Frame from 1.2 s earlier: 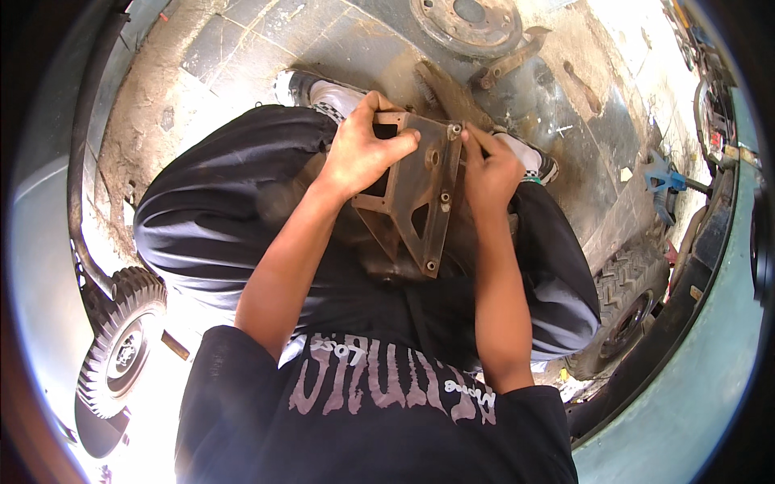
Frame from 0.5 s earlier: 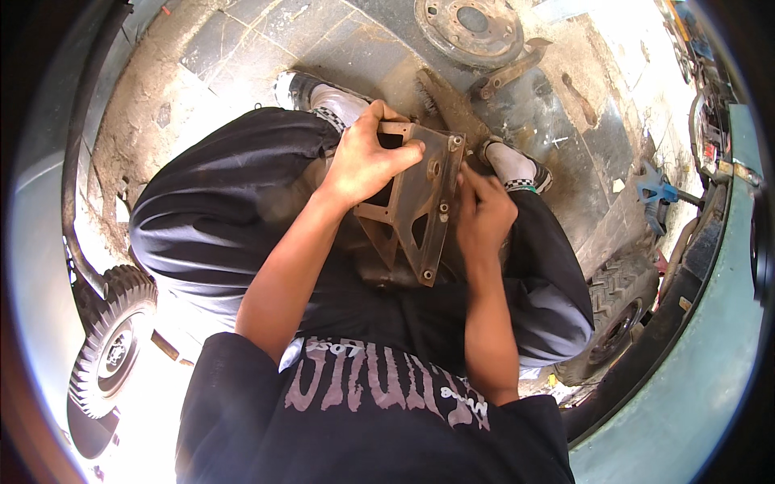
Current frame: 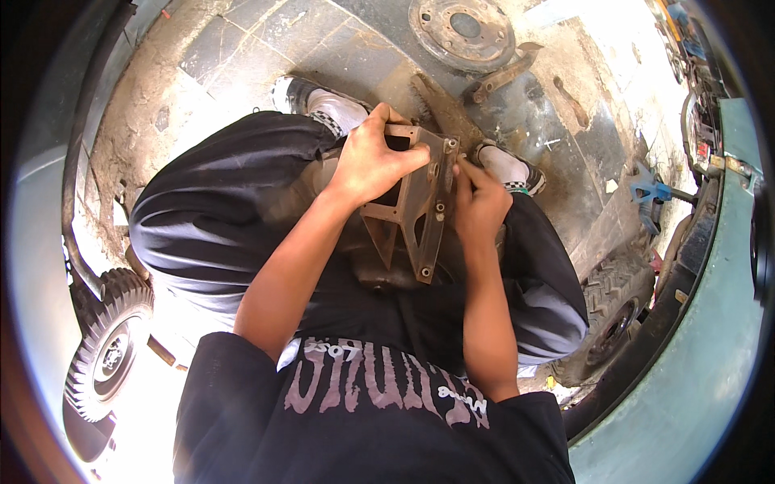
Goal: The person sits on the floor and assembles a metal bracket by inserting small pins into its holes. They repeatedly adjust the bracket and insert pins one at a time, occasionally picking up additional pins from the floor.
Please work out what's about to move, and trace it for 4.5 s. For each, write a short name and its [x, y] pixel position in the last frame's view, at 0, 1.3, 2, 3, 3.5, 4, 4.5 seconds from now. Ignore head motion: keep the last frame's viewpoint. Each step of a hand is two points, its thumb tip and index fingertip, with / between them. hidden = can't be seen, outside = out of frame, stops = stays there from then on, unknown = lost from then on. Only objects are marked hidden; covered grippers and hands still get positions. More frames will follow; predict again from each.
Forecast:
rusty metal bracket: [412, 198] [413, 197] [417, 200] [412, 197] [398, 195] [389, 196] [392, 194]
left hand: [424, 149]/[402, 129] [418, 146]/[393, 126] [433, 150]/[407, 128] [422, 144]/[402, 123] [400, 138]/[387, 122] [378, 133]/[375, 116] [386, 126]/[381, 115]
right hand: [459, 168]/[462, 159] [471, 196]/[474, 182] [456, 182]/[462, 173] [455, 202]/[452, 192] [448, 223]/[446, 208] [446, 237]/[429, 226] [446, 252]/[429, 239]

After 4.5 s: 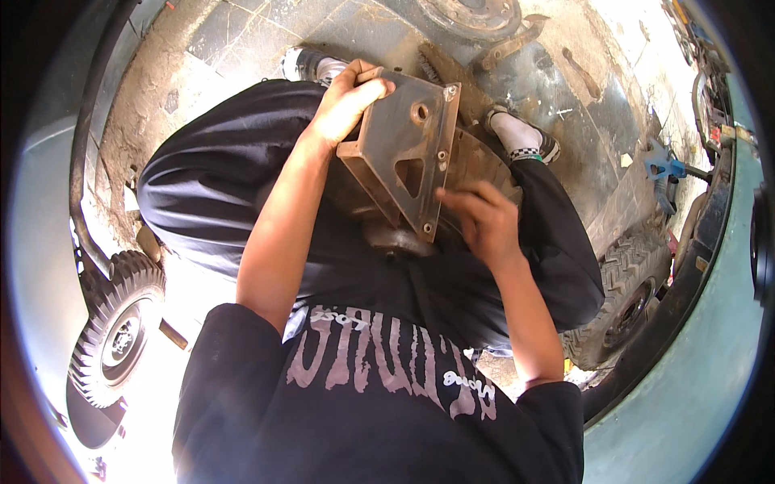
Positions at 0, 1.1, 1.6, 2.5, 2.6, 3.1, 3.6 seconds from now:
rusty metal bracket: [400, 151] [437, 149] [439, 159] stops
left hand: [390, 83]/[385, 76] [467, 98]/[423, 78] [489, 136]/[466, 112] [486, 121]/[456, 107] [485, 120]/[455, 107] stops
right hand: [458, 210]/[439, 195] [476, 211]/[480, 202] [468, 216]/[473, 209] [463, 212]/[467, 204] [463, 212]/[467, 204] [466, 212]/[469, 203] [478, 206]/[478, 203]

